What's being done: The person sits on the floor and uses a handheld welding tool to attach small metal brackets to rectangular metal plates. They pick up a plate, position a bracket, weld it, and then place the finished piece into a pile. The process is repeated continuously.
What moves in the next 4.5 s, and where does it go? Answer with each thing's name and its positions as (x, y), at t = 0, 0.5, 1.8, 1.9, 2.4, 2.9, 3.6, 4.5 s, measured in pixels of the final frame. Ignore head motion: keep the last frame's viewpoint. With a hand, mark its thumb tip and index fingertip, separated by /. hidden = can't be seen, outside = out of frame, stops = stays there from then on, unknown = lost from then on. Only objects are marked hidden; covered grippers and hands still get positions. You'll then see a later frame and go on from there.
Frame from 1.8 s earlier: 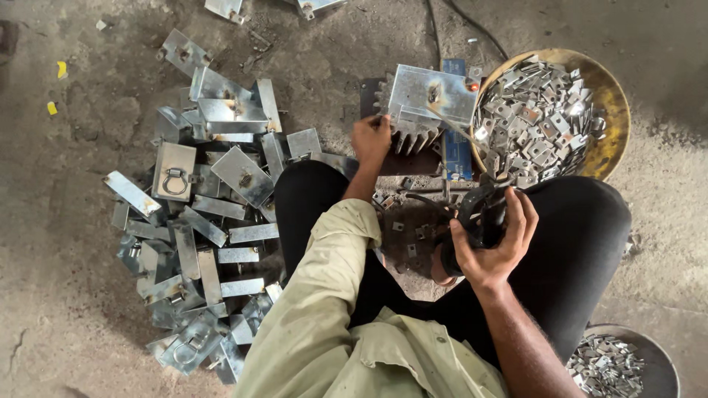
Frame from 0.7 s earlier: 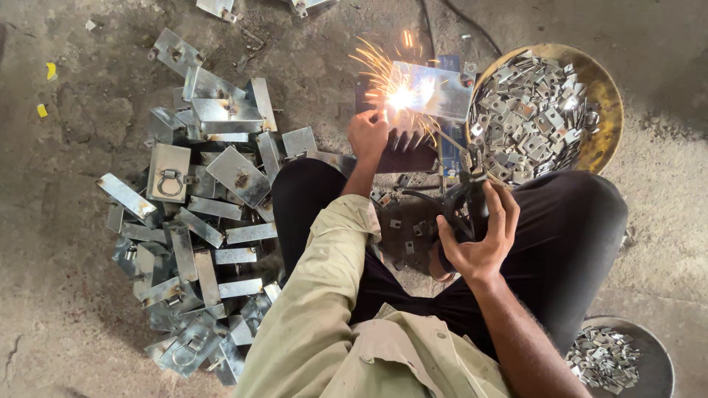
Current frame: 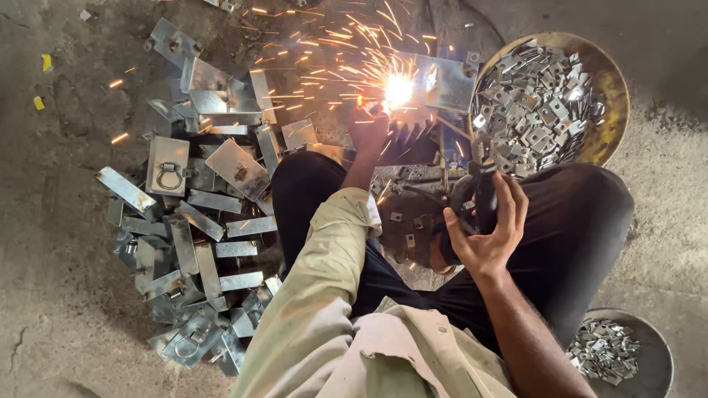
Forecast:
black welding electrode holder: (480, 197) (479, 196) (556, 185) (556, 190) (536, 212) (519, 217) (516, 223) (500, 211)
rectangular galvanized metal box: (434, 83) (434, 83) (434, 83) (434, 83) (439, 92) (441, 69) (442, 70) (435, 70)
small metal bracket with hole: (385, 106) (388, 105) (469, 123) (469, 123) (479, 129) (479, 104) (483, 102) hidden
left hand: (382, 108)/(372, 106) (382, 107)/(368, 104) (352, 106)/(365, 115) (363, 110)/(370, 119) (381, 122)/(388, 121) (392, 107)/(395, 101) (394, 104)/(399, 103) (402, 104)/(403, 97)
right hand: (451, 209)/(498, 174) (450, 210)/(493, 177) (517, 202)/(591, 183) (516, 205)/(593, 183) (502, 215)/(568, 188) (490, 229)/(546, 198) (484, 236)/(538, 208) (472, 224)/(521, 193)

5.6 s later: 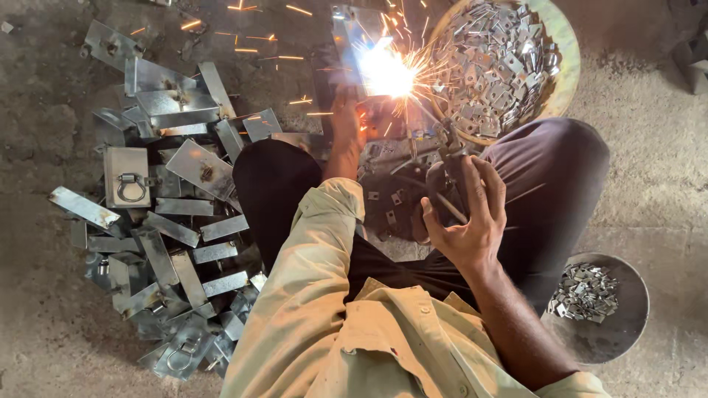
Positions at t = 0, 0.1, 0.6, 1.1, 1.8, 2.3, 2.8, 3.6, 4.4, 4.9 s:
black welding electrode holder: (454, 177) (462, 177) (463, 184) (463, 181) (558, 133) (576, 118) (578, 124) (532, 138) (554, 146) (577, 106)
rectangular galvanized metal box: (365, 53) (366, 53) (370, 54) (371, 54) (364, 57) (380, 58) outside hidden hidden hidden
rectangular galvanized metal box: (202, 170) (202, 170) (202, 170) (202, 170) (202, 170) (202, 170) (202, 170) (202, 170) (206, 172) (218, 165)
left hand: (350, 90)/(355, 89) (351, 90)/(354, 89) (353, 90)/(358, 86) (355, 90)/(359, 89) (352, 96)/(353, 93) (379, 85)/(380, 80) outside (239, 224)/(224, 224) (208, 185)/(219, 183) (208, 152)/(206, 150)
right hand: (430, 200)/(464, 160) (434, 197)/(467, 162) (438, 201)/(480, 162) (439, 202)/(480, 161) (516, 161)/(599, 124) (540, 139)/(610, 111) (546, 143)/(612, 111) (543, 137)/(540, 136) (560, 139)/(550, 140) (543, 134)/(599, 101)

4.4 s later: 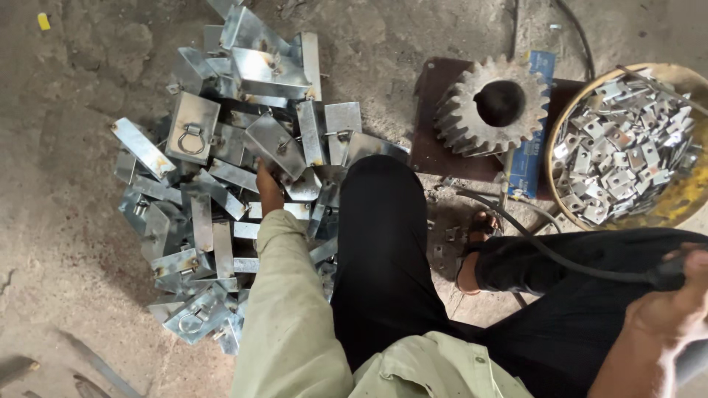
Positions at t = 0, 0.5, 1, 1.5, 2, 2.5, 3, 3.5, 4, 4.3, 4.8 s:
black welding electrode holder: (680, 269) outside outside outside outside outside outside (681, 241) (635, 225) (639, 216) (636, 217)
rectangular galvanized metal box: (277, 146) (296, 147) (492, 101) (493, 85) (513, 93) (506, 94) stops
small metal bracket with hole: hidden hidden hidden hidden hidden hidden (593, 155) (501, 139) (472, 121) (476, 119) (469, 114)
left hand: (268, 155)/(277, 155) (287, 127)/(284, 124) (438, 62)/(444, 57) (450, 84)/(437, 77) (466, 133)/(477, 53) (577, 169)/(601, 156) (562, 157)/(565, 146) (457, 128)/(456, 124) (442, 118)/(431, 110) (445, 115)/(438, 113) (441, 119)/(440, 117)
right hand: (693, 266)/(676, 259) (702, 268)/outside outside outside outside outside outside (641, 251)/outside (599, 233)/(681, 216) (607, 230)/(678, 212) (619, 227)/(665, 209)

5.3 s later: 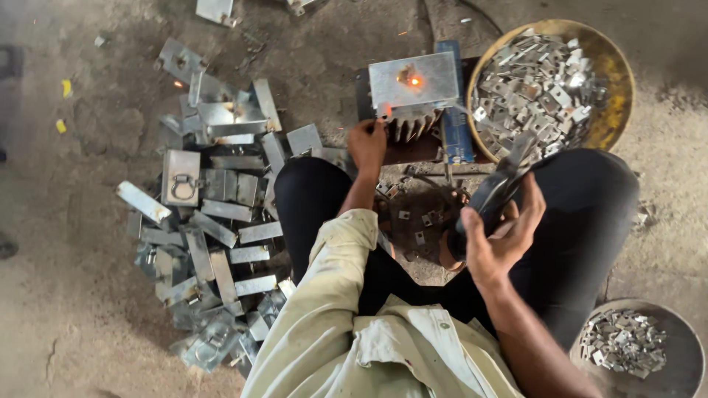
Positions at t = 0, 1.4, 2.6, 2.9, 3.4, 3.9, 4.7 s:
black welding electrode holder: (496, 190) (474, 193) (629, 149) (561, 134) (577, 134) (557, 142) (479, 154)
rectangular galvanized metal box: (414, 84) (414, 84) (414, 84) (418, 92) (392, 104) (387, 70) (372, 73)
small metal bracket with hole: (383, 114) (378, 118) (386, 121) (391, 124) (434, 134) (442, 86) (418, 89)
left hand: (380, 120)/(376, 123) (375, 126)/(366, 126) (379, 120)/(377, 126) (378, 85)/(360, 72) (355, 113)/(359, 124) (376, 112)/(374, 101) (368, 103)/(369, 104)
right hand: (467, 205)/(532, 172) (442, 208)/(491, 171) (642, 163)/(614, 127) (543, 147)/(573, 117) (559, 148)/(579, 122) (513, 170)/(589, 123) (454, 192)/(500, 128)

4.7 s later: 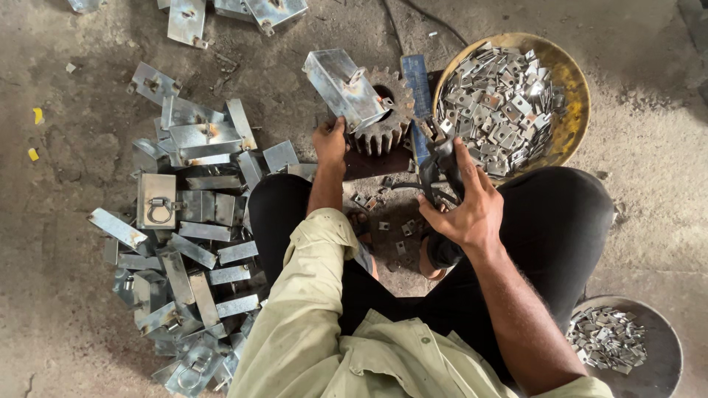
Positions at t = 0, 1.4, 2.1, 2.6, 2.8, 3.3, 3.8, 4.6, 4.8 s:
black welding electrode holder: (445, 164) (445, 160) (532, 142) (600, 148) (604, 146) (605, 148) (601, 156) (594, 151) (592, 152)
rectangular galvanized metal box: (344, 90) (346, 93) (359, 92) (372, 90) stops
small metal bracket with hole: (386, 104) hidden (393, 59) (406, 61) stops
small metal bracket with hole: hidden hidden hidden hidden hidden (455, 129) (437, 138) (494, 134) hidden
left hand: (342, 118)/(343, 119) (343, 120)/(342, 121) (387, 119)/(392, 122) (462, 131)/(460, 122) (472, 132)/(457, 124) (450, 131)/(444, 129) (439, 135)/(435, 132) (487, 132)/(483, 126) (492, 131)/(493, 102)
right hand: (424, 202)/(462, 138) (428, 198)/(464, 139) (488, 167)/(558, 137) (553, 163)/(620, 149) (563, 160)/(621, 143) (563, 163)/(615, 144) (563, 168)/(609, 149) (559, 166)/(605, 148) (550, 167)/(602, 147)

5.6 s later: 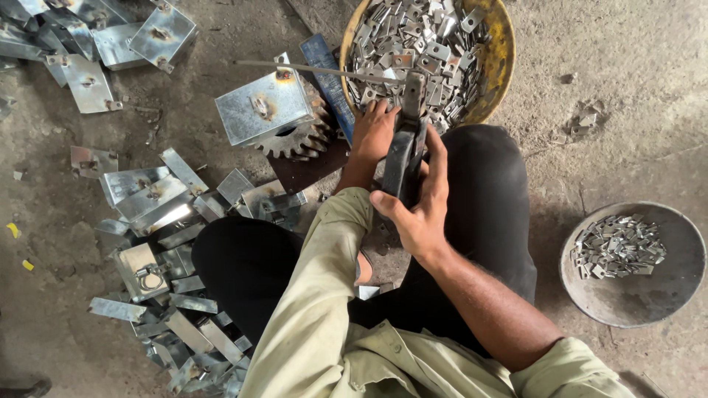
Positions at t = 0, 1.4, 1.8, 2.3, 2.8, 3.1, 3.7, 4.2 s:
black welding electrode holder: (405, 149) (336, 203) (315, 221) (316, 216) (322, 213) (332, 206) (310, 216) (374, 165)
small metal bracket with hole: hidden (255, 150) (252, 151) (254, 148) (258, 145) (266, 138) (259, 142) (261, 144)
left hand: (393, 123)/(398, 106) (252, 153)/(257, 157) (247, 153)/(251, 155) (249, 152)/(252, 153) (252, 149)/(256, 150) (265, 145)/(257, 147) (256, 148)/(251, 149) (240, 143)/(236, 143)
right hand: (376, 196)/(427, 126) (317, 232)/(352, 177) (306, 245)/(316, 192) (309, 241)/(319, 189) (312, 238)/(323, 187) (316, 233)/(335, 178) (307, 240)/(304, 191) (349, 192)/(395, 146)

